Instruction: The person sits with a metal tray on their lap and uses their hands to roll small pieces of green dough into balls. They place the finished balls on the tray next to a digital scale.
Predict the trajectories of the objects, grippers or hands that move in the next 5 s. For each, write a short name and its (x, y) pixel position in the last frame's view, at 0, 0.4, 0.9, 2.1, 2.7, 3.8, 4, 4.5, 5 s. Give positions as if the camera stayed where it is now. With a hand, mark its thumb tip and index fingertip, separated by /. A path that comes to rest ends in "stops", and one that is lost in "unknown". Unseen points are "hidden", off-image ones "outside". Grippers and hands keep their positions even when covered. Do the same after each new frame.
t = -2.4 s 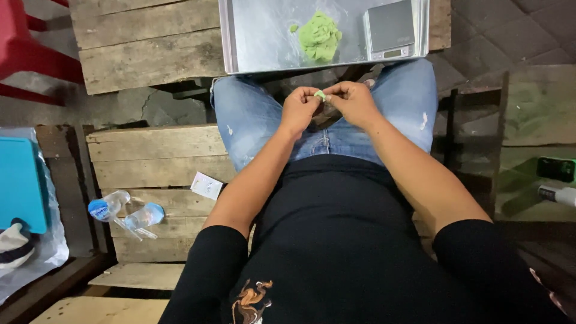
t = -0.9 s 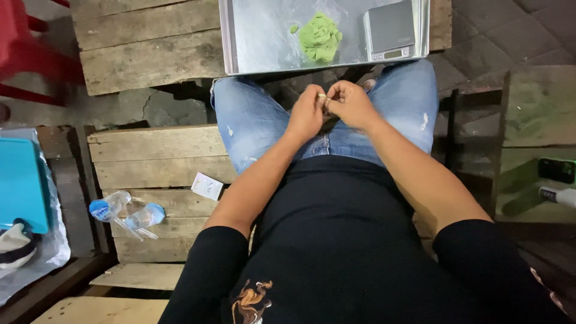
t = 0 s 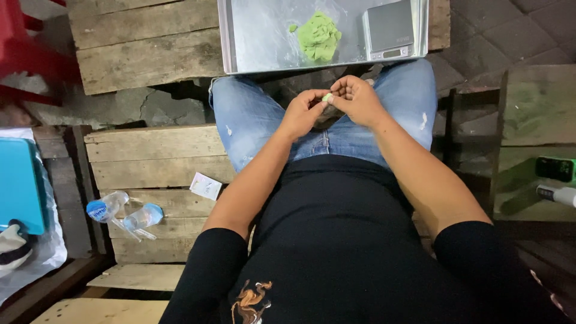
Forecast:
left hand: (325, 103)/(328, 93) (323, 107)/(323, 92) (319, 102)/(321, 89) (323, 101)/(327, 100) (325, 102)/(327, 97) (323, 101)/(324, 95) (318, 93)/(321, 92) (324, 96)/(326, 95) (321, 97)/(321, 91)

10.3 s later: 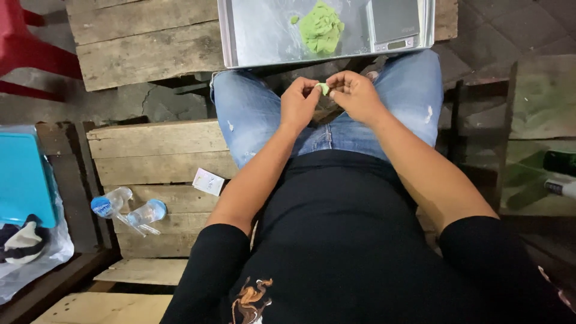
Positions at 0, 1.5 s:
left hand: (318, 88)/(318, 84) (324, 93)/(324, 95)

